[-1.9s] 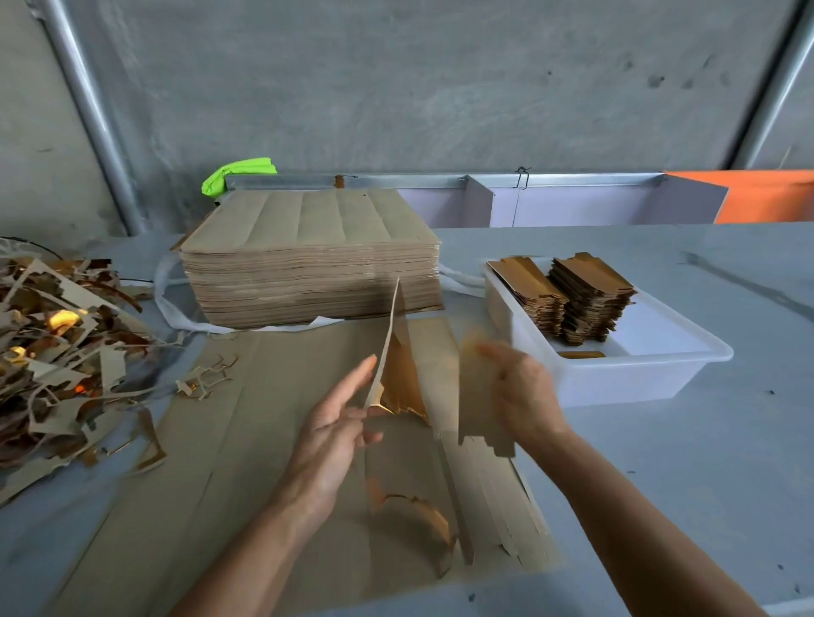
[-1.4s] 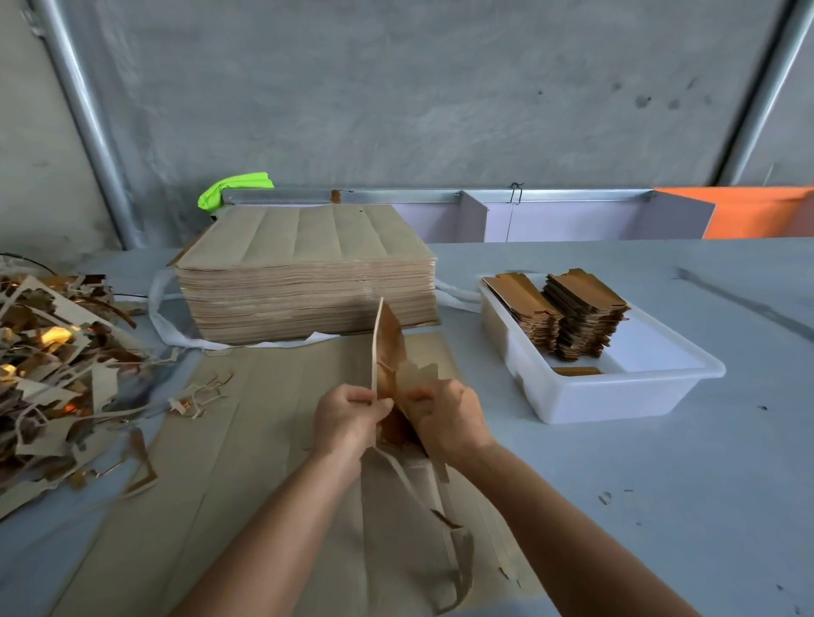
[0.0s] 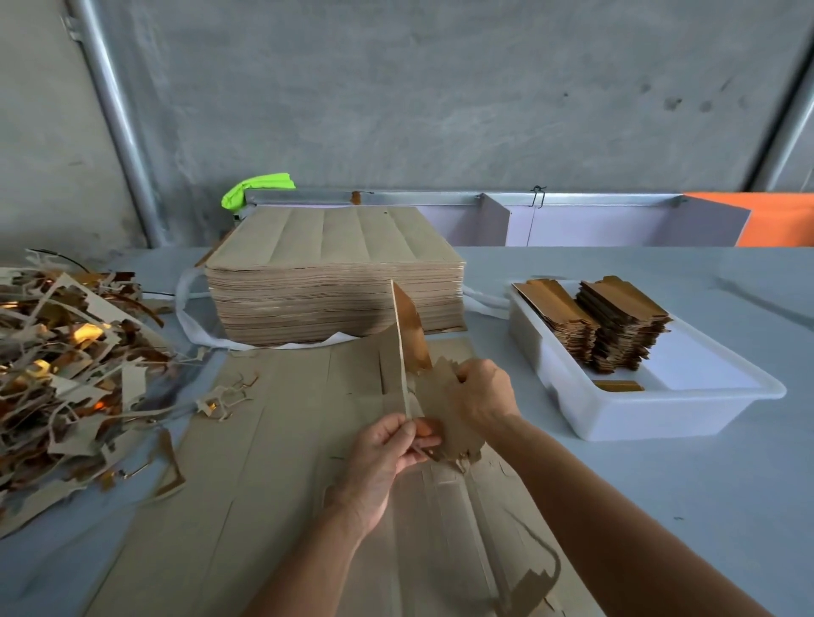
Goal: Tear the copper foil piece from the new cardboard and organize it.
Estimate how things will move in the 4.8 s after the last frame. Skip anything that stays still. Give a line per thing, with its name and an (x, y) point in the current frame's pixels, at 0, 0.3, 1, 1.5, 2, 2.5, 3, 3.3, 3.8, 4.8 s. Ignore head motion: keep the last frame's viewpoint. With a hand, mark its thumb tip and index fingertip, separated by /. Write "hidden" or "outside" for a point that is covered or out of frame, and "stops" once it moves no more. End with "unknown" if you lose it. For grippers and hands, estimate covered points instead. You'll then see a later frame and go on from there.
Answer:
bunch of die-cut foil-backed cardboard pieces: (448, 410) (465, 401) (422, 396) (498, 373) (495, 362) (429, 350) (444, 369) (441, 371) (432, 359) (490, 381)
large die-cut cardboard sheet with copper foil backing: (397, 420) (397, 419) (375, 386) (365, 387) (378, 391) (391, 401) (372, 420) (389, 434) (382, 448) (365, 449)
left hand: (411, 425)/(429, 432) (387, 417)/(406, 425) (367, 355)/(379, 379) (339, 366)/(344, 394) (377, 358)/(386, 385) (392, 357)/(407, 381) (332, 360)/(351, 372) (384, 371)/(387, 405) (419, 375)/(408, 354) (293, 327)/(310, 330)
right hand: (452, 370)/(450, 390) (480, 387)/(479, 387) (422, 377)/(435, 396) (539, 366)/(537, 371) (528, 354)/(504, 323) (407, 323)/(403, 335) (467, 345)/(460, 349) (461, 340)/(459, 364) (436, 367)/(462, 287) (491, 359)/(498, 348)

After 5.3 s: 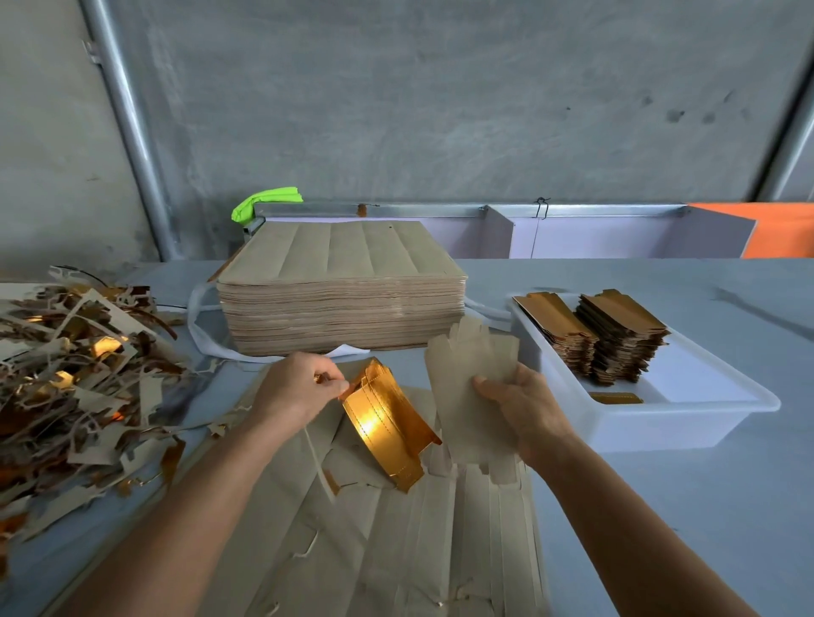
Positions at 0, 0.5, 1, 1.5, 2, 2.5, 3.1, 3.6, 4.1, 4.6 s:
bunch of die-cut foil-backed cardboard pieces: (473, 397) (450, 378) (442, 397) (499, 383) (467, 361) (525, 371) (402, 499) (388, 420) (448, 413) (507, 402)
large die-cut cardboard sheet with copper foil backing: (369, 464) (372, 473) (344, 469) (338, 478) (337, 491) (343, 500) (281, 530) (300, 556) (343, 562) (336, 553)
left hand: (347, 380)/(346, 384) (351, 382)/(352, 383) (316, 361)/(323, 360) (272, 372)/(272, 371) (471, 442)/(435, 375) (293, 363)/(318, 381) (187, 358)/(220, 369) (364, 443)/(325, 389) (412, 566)/(401, 540) (372, 496)/(367, 506)
right hand: (472, 373)/(478, 363) (458, 375)/(450, 379) (454, 380)/(460, 407) (511, 363)/(517, 368) (478, 341)/(487, 361) (540, 361)/(549, 334) (354, 434)/(367, 441) (394, 385)/(409, 416) (473, 382)/(483, 414) (529, 381)/(540, 362)

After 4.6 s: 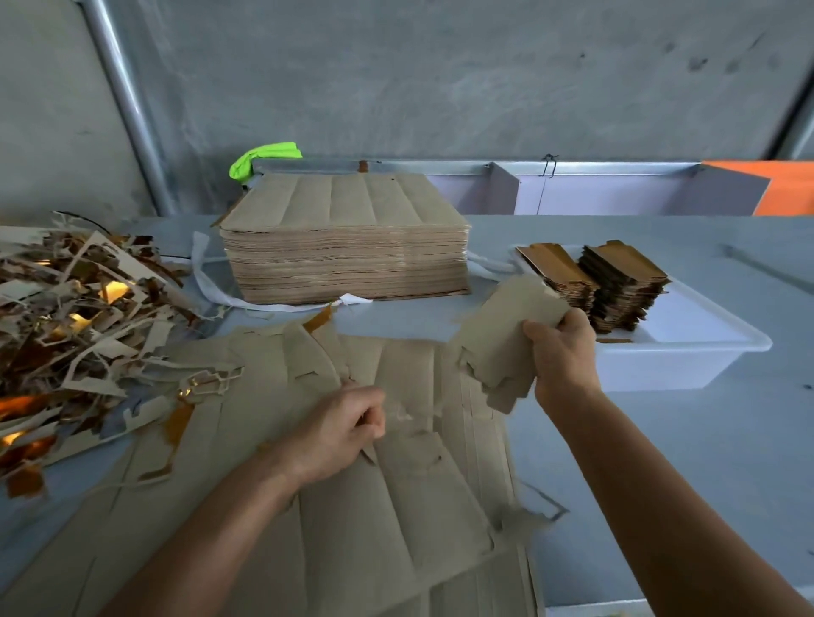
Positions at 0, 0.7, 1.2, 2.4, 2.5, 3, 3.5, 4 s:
bunch of die-cut foil-backed cardboard pieces: (506, 341) (471, 486) (470, 471) (532, 359) (537, 364) (468, 400) (469, 420) (434, 371)
large die-cut cardboard sheet with copper foil backing: (343, 471) (289, 460) (334, 445) (331, 407) (338, 409) (344, 422) (334, 440) (335, 400)
left hand: (376, 424)/(371, 430) (305, 317)/(281, 321) (351, 361)/(343, 368) (451, 409)/(419, 425) (456, 406)/(427, 423) (380, 362)/(371, 396) (353, 397)/(357, 413) (378, 411)/(375, 420)
right hand: (528, 320)/(540, 303) (421, 417)/(430, 443) (418, 420)/(424, 428) (549, 338)/(554, 297) (550, 332)/(535, 320) (473, 365)/(453, 357) (467, 380)/(452, 376) (406, 313)/(429, 326)

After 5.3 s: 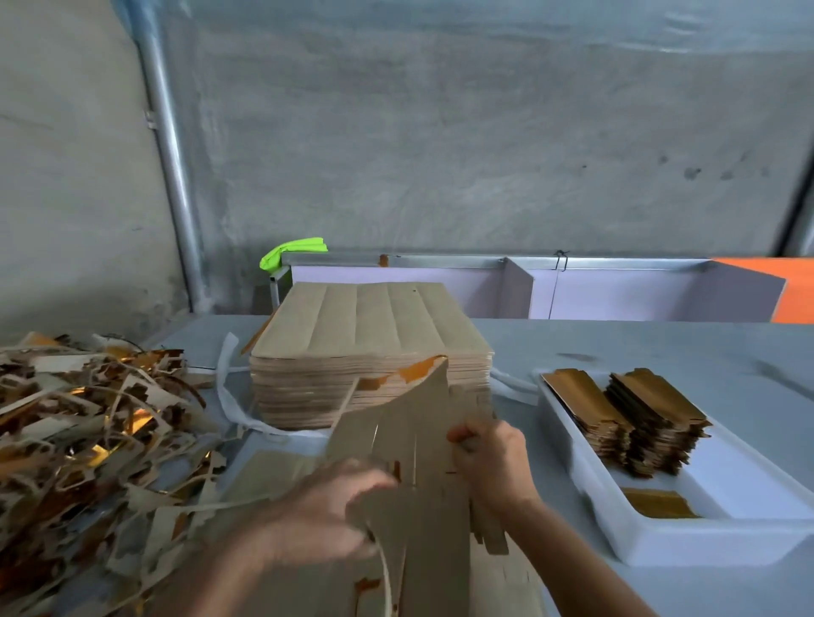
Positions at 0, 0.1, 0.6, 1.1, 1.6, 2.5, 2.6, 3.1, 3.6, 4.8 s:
bunch of die-cut foil-backed cardboard pieces: (481, 477) (485, 469) (439, 452) (466, 450) (447, 458) (475, 447) (476, 448) (470, 446) (501, 492) (529, 466)
large die-cut cardboard sheet with copper foil backing: (394, 496) (400, 488) (378, 518) (386, 513) (374, 550) outside outside outside outside outside
left hand: (392, 561)/(418, 493) (354, 566)/(386, 504) (417, 407)/(414, 335) (415, 385)/(413, 392) (424, 436)/(410, 426) (463, 539)/(452, 557) (458, 519)/(463, 556) outside/(441, 586) (402, 522)/(391, 513) (409, 555)/(404, 547)
right hand: (461, 441)/(447, 434) (466, 441)/(449, 436) (431, 465)/(424, 472) (429, 442)/(443, 419) (460, 430)/(461, 444) (501, 429)/(500, 435) (504, 431)/(500, 436) (495, 429)/(494, 438) (515, 457)/(492, 426) (552, 446)/(546, 449)

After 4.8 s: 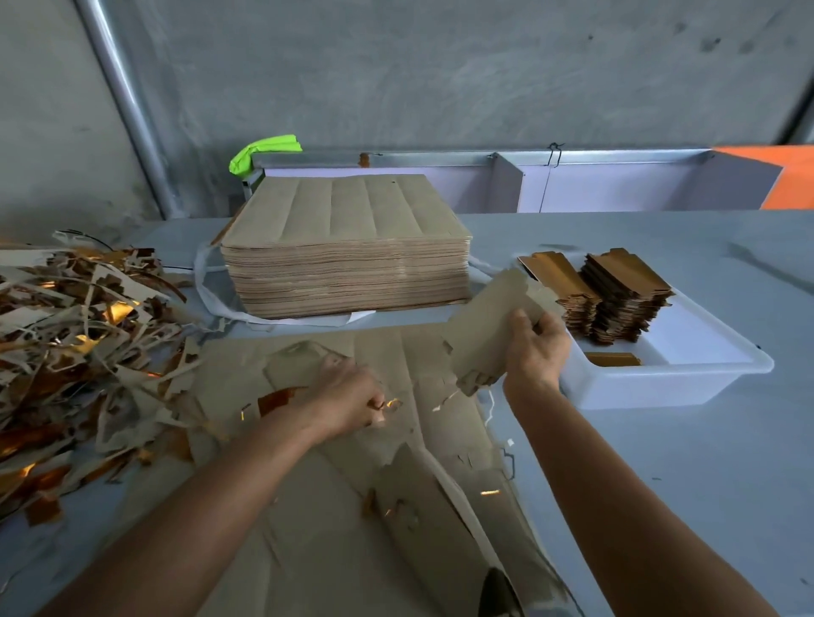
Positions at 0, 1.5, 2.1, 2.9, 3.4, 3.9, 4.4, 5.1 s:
bunch of die-cut foil-backed cardboard pieces: (496, 331) (509, 361) (508, 387) (529, 384) (557, 346) (473, 401) (519, 365) (481, 398)
large die-cut cardboard sheet with copper foil backing: (375, 471) (400, 497) (389, 503) (376, 458) (362, 421) (375, 434) (358, 429) (359, 425)
left hand: (387, 409)/(383, 404) (472, 586)/(472, 466) (393, 435)/(393, 421) (387, 384)/(380, 400) (349, 341)/(371, 326) (425, 396)/(441, 380) (406, 422)/(425, 412) (347, 459)/(371, 415)
right hand: (519, 312)/(513, 314) (537, 343)/(534, 338) (537, 361)/(540, 346) (560, 346)/(539, 331) (584, 315)/(571, 296) (452, 338)/(448, 376) (530, 341)/(536, 340) (486, 371)/(525, 306)

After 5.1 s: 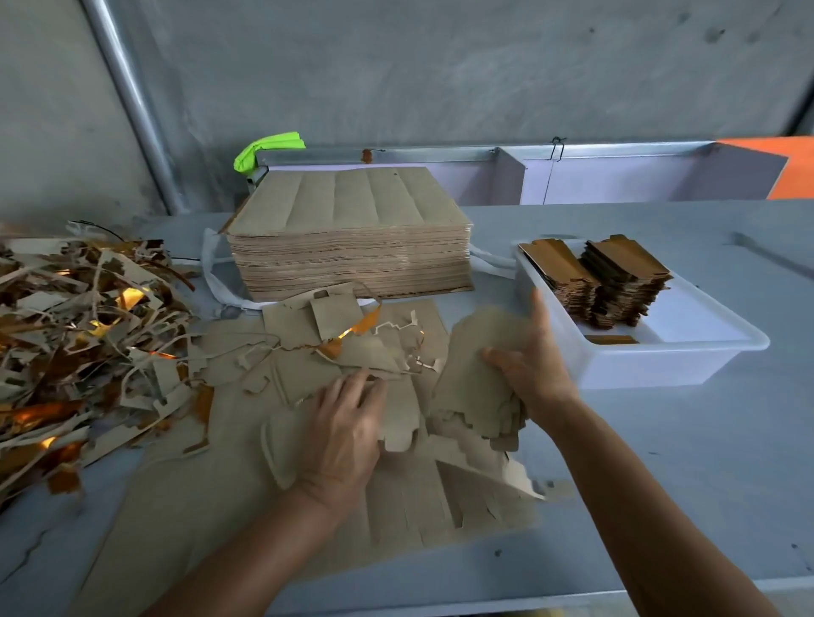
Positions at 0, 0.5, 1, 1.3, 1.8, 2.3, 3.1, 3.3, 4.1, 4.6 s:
bunch of die-cut foil-backed cardboard pieces: (481, 375) (483, 419) (480, 405) (507, 411) (520, 419) (503, 421) (472, 448) (490, 392) (472, 410) (484, 379)
large die-cut cardboard sheet with copper foil backing: (362, 401) (412, 387) (412, 384) (403, 387) (398, 405) (390, 405) (379, 410) (382, 417) (367, 436) (358, 433)
left hand: (351, 433)/(374, 391) (404, 391)/(433, 374) (386, 419)/(385, 436) (348, 413)/(350, 398) (389, 486)/(357, 456) (422, 392)/(440, 360) (424, 332)/(456, 364) (425, 357)/(431, 361) (388, 429)/(379, 383) (348, 342)/(353, 347)
right hand: (486, 349)/(523, 286) (447, 359)/(439, 378) (492, 374)/(493, 381) (517, 376)/(513, 385) (514, 380)/(517, 385) (497, 382)/(493, 386) (462, 398)/(450, 388) (491, 366)/(483, 352) (482, 381)/(473, 375) (501, 350)/(488, 333)

